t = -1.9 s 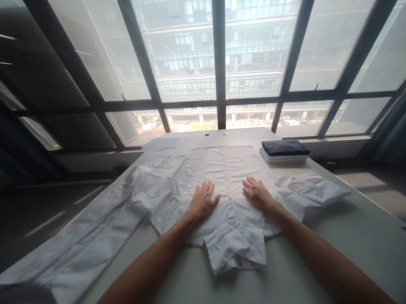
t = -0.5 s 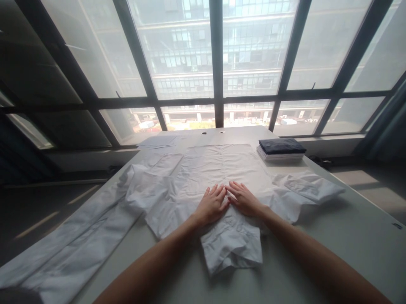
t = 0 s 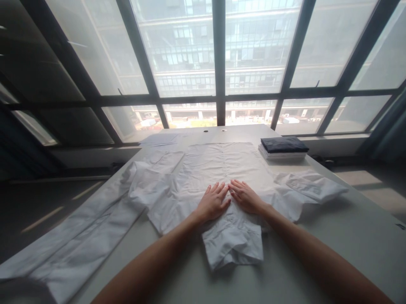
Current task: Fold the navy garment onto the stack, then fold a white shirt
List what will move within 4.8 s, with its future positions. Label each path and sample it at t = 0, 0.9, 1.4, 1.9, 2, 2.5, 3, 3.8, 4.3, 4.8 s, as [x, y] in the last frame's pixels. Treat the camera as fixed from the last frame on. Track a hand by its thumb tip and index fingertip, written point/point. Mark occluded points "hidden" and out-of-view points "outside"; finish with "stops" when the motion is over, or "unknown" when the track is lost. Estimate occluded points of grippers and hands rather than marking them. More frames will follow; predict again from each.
right hand: [232, 193]/[226, 187] [232, 194]/[229, 185] [237, 191]/[239, 180] unknown

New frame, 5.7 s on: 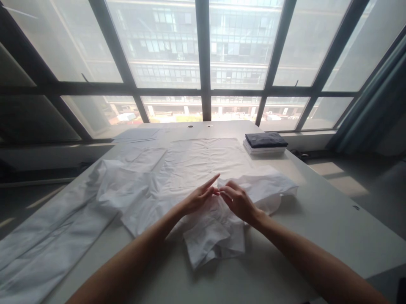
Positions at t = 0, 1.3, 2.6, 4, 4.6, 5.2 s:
left hand: [215, 188]/[218, 175] [163, 167]/[157, 165] [177, 152]/[175, 146] [265, 205]/[267, 189] [268, 226]/[278, 208] [260, 188]/[258, 175]
right hand: [222, 193]/[219, 194] [260, 172]/[255, 167] [251, 165]/[248, 164] [248, 164]/[248, 163] [248, 165]/[248, 164] [266, 152]/[261, 156]

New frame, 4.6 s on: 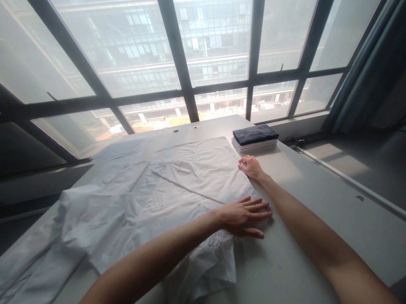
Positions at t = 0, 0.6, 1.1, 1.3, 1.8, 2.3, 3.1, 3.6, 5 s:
left hand: [263, 240]/[273, 215] [252, 192]/[250, 177] [254, 194]/[251, 179] [250, 187]/[248, 173] [193, 170]/[192, 163] [190, 169]/[187, 162] [189, 169]/[187, 162] [190, 169]/[187, 162] [181, 167]/[179, 161]
right hand: [239, 166]/[238, 164] [255, 149]/[251, 155] [254, 153]/[242, 155] [257, 153]/[245, 155] [257, 153]/[244, 155] [242, 156]/[233, 156] [254, 168]/[242, 165] [271, 184]/[257, 182] [252, 163]/[239, 163]

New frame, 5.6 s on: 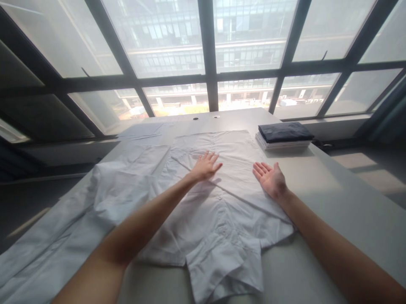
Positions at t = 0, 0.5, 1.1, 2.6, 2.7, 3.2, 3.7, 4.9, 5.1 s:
left hand: [219, 164]/[217, 155] [229, 175]/[228, 164] unknown
right hand: [276, 163]/[262, 160] [305, 160]/[289, 153] [290, 158]/[275, 155] [280, 161]/[263, 162] [292, 160]/[275, 159] [304, 162]/[286, 156] [297, 159]/[277, 156] [270, 167]/[254, 171] [268, 168]/[254, 172]

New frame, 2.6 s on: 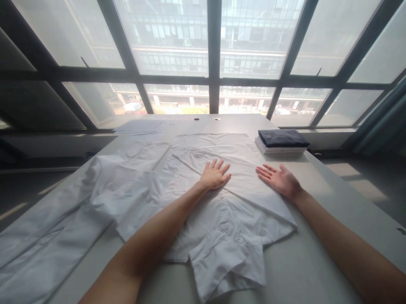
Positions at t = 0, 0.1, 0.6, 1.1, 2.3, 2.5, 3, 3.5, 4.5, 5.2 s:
right hand: [279, 164]/[263, 164] [290, 163]/[274, 161] [301, 165]/[284, 159] [295, 163]/[277, 159] [271, 168]/[255, 172] [269, 169]/[255, 172] [265, 171]/[250, 172] [261, 175]/[250, 174] [282, 163]/[266, 164] [278, 178]/[263, 193]

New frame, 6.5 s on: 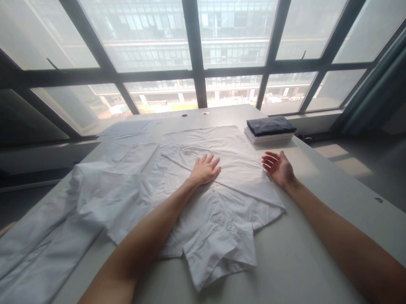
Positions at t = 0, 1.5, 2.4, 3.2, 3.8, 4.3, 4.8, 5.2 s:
right hand: [280, 150]/[268, 151] [279, 150]/[267, 153] [283, 154]/[272, 151] [256, 160]/[242, 165] [265, 156]/[255, 153] [261, 158]/[256, 154] [267, 155]/[260, 151] [257, 164]/[245, 165]

